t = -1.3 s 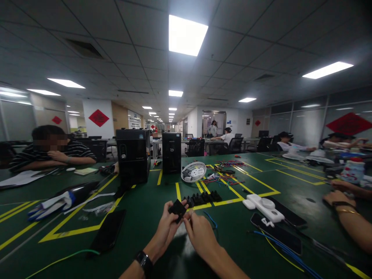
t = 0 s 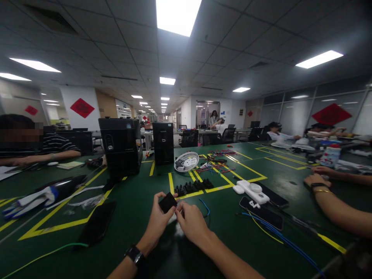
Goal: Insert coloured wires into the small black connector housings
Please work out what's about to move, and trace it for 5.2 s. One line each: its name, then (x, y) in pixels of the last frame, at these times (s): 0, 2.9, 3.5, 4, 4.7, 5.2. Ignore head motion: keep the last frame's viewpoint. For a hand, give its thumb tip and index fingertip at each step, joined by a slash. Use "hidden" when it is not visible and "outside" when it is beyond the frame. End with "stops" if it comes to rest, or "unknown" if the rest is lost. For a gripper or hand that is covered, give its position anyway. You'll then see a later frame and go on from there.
black connector housing: (167, 203) hidden (143, 202) stops
black connector housing: (180, 191) (180, 191) (177, 199) (167, 201) (169, 198) (168, 202)
long blue wire: (206, 207) hidden hidden outside stops
short blue wire: (279, 236) (300, 251) (231, 173) (177, 206) (178, 206) (206, 220)
left hand: (175, 205)/(166, 196) (174, 192)/(172, 184) (184, 203)/(178, 194) (179, 206)/(170, 193) (177, 202)/(172, 192) (177, 204)/(168, 193)
right hand: (178, 210)/(177, 212) (247, 217)/(243, 214) (236, 182)/(230, 178) (183, 206)/(180, 202) (183, 208)/(179, 207) (181, 212)/(177, 211)

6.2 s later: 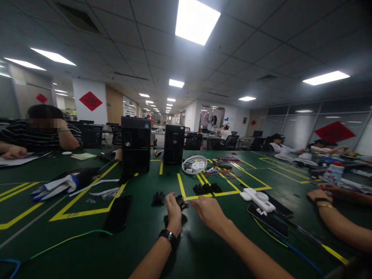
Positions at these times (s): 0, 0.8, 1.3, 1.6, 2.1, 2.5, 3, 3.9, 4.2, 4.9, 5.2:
black connector housing: (180, 202) (179, 207) (177, 200) (170, 199) stops
black connector housing: (198, 190) (198, 190) (198, 190) (198, 190) (198, 190) (194, 199) (187, 215) (187, 214) (184, 209) (181, 205) (182, 206)
short blue wire: (191, 204) (86, 238) (83, 243) stops
short blue wire: hidden hidden hidden hidden hidden hidden hidden (256, 223) (250, 227) (187, 207) (188, 209)
left hand: (171, 195)/(173, 194) (174, 194)/(177, 195) (162, 190)/(163, 188) (150, 190)/(151, 187) (157, 198)/(153, 192) (174, 197)/(175, 194) (188, 202)/(192, 203) (184, 200)/(191, 202) (177, 198)/(186, 198) (176, 197)/(181, 194) (178, 196)/(183, 194)
right hand: (192, 210)/(190, 212) (104, 232)/(109, 213) (177, 211)/(177, 193) (170, 206)/(170, 189) (174, 198)/(176, 185) (194, 196)/(191, 193) (214, 210)/(206, 206) (241, 211)/(237, 210) (208, 197)/(205, 197) (187, 208)/(189, 209) (187, 209)/(189, 211)

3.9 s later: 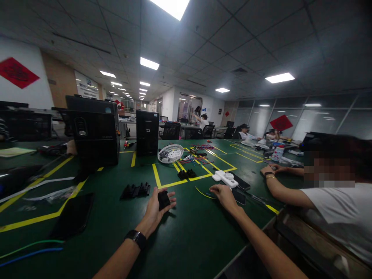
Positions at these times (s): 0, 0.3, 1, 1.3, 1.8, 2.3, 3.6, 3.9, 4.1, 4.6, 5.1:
black connector housing: (128, 191) (128, 191) (128, 191) (128, 191) (128, 191) (128, 191) (128, 191) (128, 191) (128, 191) (137, 187) (134, 189)
black connector housing: (164, 199) (160, 196) (155, 193) (156, 193) (157, 192) (161, 191) hidden hidden (154, 199) (157, 186) (156, 185)
short blue wire: (224, 197) (221, 201) (166, 193) (166, 195) (167, 195) (169, 209) hidden (20, 264) stops
left hand: (159, 187)/(167, 188) (152, 186)/(161, 185) (151, 185)/(157, 181) (153, 184)/(159, 181) (154, 184)/(161, 181) (157, 184)/(164, 183) unknown
right hand: (213, 189)/(210, 189) (183, 181)/(181, 181) (162, 194)/(164, 195) (162, 195)/(164, 197) (163, 196)/(165, 198) (163, 197)/(169, 194) (134, 187)/(132, 188) (146, 195)/(137, 180) (168, 206)/(159, 186) (161, 192)/(159, 180) (179, 180)/(179, 176)

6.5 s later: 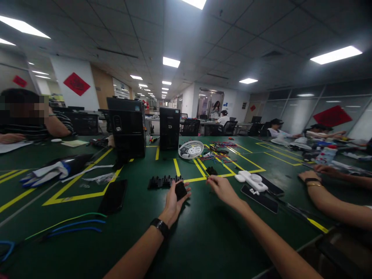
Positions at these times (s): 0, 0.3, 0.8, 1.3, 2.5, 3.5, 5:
black connector housing: (181, 190) (177, 187) (180, 187) (185, 188) hidden (191, 180) (191, 180)
black connector housing: (212, 170) (212, 170) (212, 170) (212, 170) (212, 170) (209, 170) (179, 190)
short blue wire: (209, 180) (185, 189) (186, 193) (190, 194) (71, 237) stops
yellow-green wire: (225, 194) (225, 194) (225, 194) (225, 194) (225, 194) (225, 194) (185, 193)
left hand: (176, 181)/(182, 181) (174, 179)/(179, 178) (177, 180)/(182, 178) (184, 180)/(187, 177) (170, 182)/(178, 180) (170, 178)/(173, 178) (177, 180)/(184, 180)
right hand: (209, 181)/(207, 185) (185, 191)/(185, 200) (185, 192)/(186, 202) (187, 190)/(188, 203) (162, 187)/(157, 177) (204, 170)/(204, 166) (185, 196)/(185, 205)

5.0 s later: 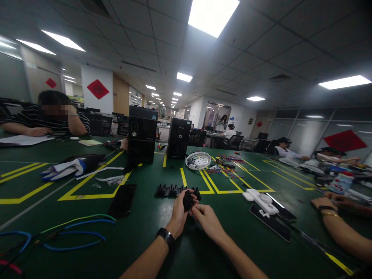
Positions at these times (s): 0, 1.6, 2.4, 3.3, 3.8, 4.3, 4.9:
black connector housing: (161, 191) (161, 191) (173, 190) (201, 191) stops
black connector housing: (188, 201) (188, 208) (210, 192) (235, 187) stops
long blue wire: (27, 239) (27, 239) (27, 239) (27, 239) outside (170, 278) (238, 234)
yellow-green wire: (194, 206) (83, 211) (83, 211) hidden hidden hidden hidden
red wire: (12, 266) (12, 266) (12, 266) (12, 266) outside (161, 250) (261, 222)
left hand: (186, 191)/(192, 192) (182, 192)/(188, 196) (183, 189)/(179, 183) outside/(39, 211) outside/(13, 245) (142, 254)/(153, 247) (219, 205)/(220, 206)
right hand: (193, 208)/(192, 218) (190, 218)/(187, 196) (211, 198)/(210, 185) outside/(27, 233) (49, 245)/(57, 235) (174, 243)/(171, 240) (255, 219)/(248, 212)

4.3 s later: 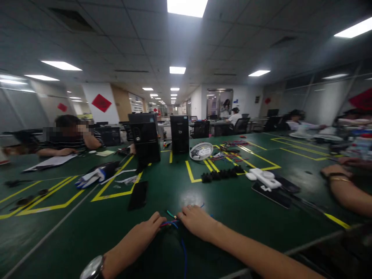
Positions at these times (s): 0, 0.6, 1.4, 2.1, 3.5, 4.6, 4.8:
long blue wire: (183, 245) (238, 208) (217, 197) (225, 229) (233, 237) (235, 183) (264, 222)
red wire: (169, 223) (257, 195) (265, 192) (248, 218) (263, 239) (272, 234) (270, 245)
left hand: (159, 229)/(168, 224) (218, 187)/(221, 188) (200, 174)/(197, 173) (208, 196)/(201, 179) (210, 197)/(212, 195) (228, 206)/(235, 190) (261, 253)/(281, 242)
right hand: (184, 220)/(181, 218) (254, 194)/(248, 189) (252, 189)/(250, 190) (219, 182)/(216, 187) (218, 201)/(220, 211) (254, 189)/(252, 193) (252, 196)/(249, 200)

